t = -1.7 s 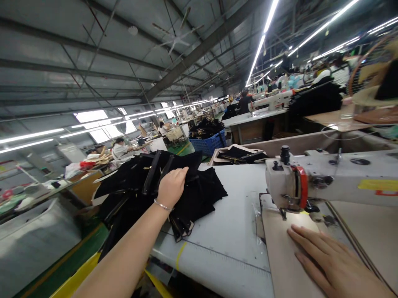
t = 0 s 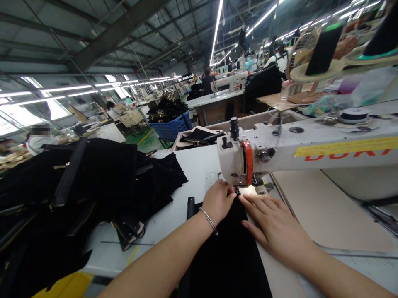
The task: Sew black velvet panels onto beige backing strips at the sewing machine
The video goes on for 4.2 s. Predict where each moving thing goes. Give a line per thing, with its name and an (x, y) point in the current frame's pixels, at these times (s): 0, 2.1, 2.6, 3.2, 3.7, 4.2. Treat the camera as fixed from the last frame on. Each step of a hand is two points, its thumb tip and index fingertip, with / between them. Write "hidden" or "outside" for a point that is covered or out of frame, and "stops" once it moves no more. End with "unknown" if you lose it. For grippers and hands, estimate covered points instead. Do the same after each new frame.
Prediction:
black velvet panel with zipper: (225, 252) (222, 240) (218, 218) (215, 197) (212, 182) (209, 171)
beige backing strip: (274, 261) hidden hidden (255, 212) (253, 201) (250, 193)
left hand: (234, 196)/(234, 196) (249, 261)/(255, 235) (252, 290)/(257, 273) (246, 247)/(252, 241) (241, 220)/(246, 217) (235, 203)/(240, 202)

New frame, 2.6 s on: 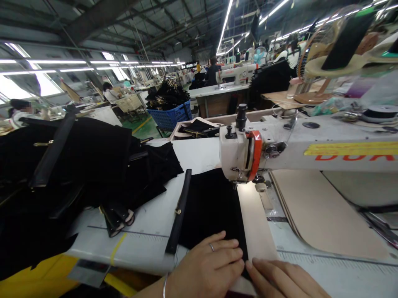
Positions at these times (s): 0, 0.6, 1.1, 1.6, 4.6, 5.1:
black velvet panel with zipper: (211, 211) (210, 190) (208, 175) (206, 164) (199, 126) (199, 126)
beige backing strip: hidden (251, 208) (249, 197) (247, 189) hidden hidden
left hand: (241, 284)/(247, 268) (238, 242)/(245, 237) (235, 215)/(241, 213) (231, 198)/(236, 197) unknown

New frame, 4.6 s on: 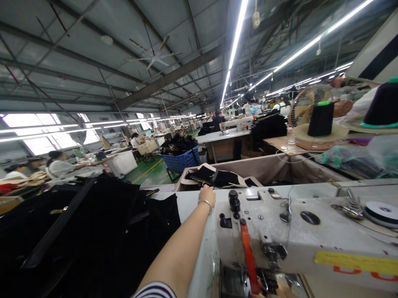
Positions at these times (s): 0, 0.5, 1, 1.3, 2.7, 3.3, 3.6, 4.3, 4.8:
black velvet panel with zipper: (93, 222) (93, 222) (93, 222) (93, 222) (93, 222) (93, 222) (93, 222) (99, 214) outside
beige backing strip: (348, 287) (348, 287) outside outside outside outside outside outside outside

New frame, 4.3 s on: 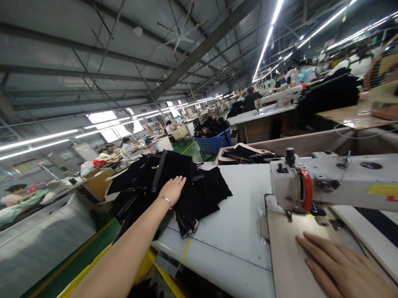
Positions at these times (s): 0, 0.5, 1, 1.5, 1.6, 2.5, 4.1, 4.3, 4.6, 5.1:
black velvet panel with zipper: (175, 171) (263, 260) (270, 281) (275, 282) (277, 282) (277, 281) (275, 278) (271, 271) (274, 273) (275, 282)
beige backing strip: (298, 261) outside outside outside outside outside (342, 294) outside stops
left hand: (178, 186)/(186, 178) (272, 245)/(276, 239) (283, 230)/(283, 227) (283, 220)/(284, 222) (282, 220)/(283, 222) (292, 237)/(297, 234) outside (324, 294)/outside (305, 271)/(309, 285) (298, 265)/(303, 277)
right hand: (310, 269)/(300, 241) (307, 254)/(294, 231) (308, 253)/(295, 229) (304, 254)/(295, 226) (303, 254)/(296, 226) (303, 254)/(296, 231) outside outside outside outside

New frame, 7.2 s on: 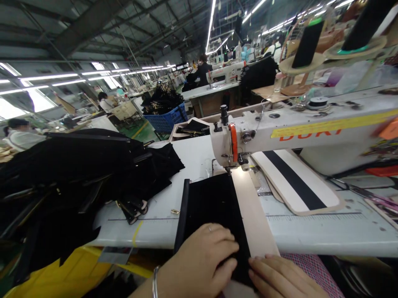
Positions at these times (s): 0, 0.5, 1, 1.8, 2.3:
black velvet panel with zipper: (211, 219) (213, 216) (209, 194) (209, 179) (206, 166)
beige backing strip: hidden hidden hidden (244, 187) (241, 178)
left hand: (237, 261)/(244, 246) (234, 210)/(239, 194) (237, 222)/(242, 209) (231, 215)/(238, 212) (229, 194)/(234, 192)

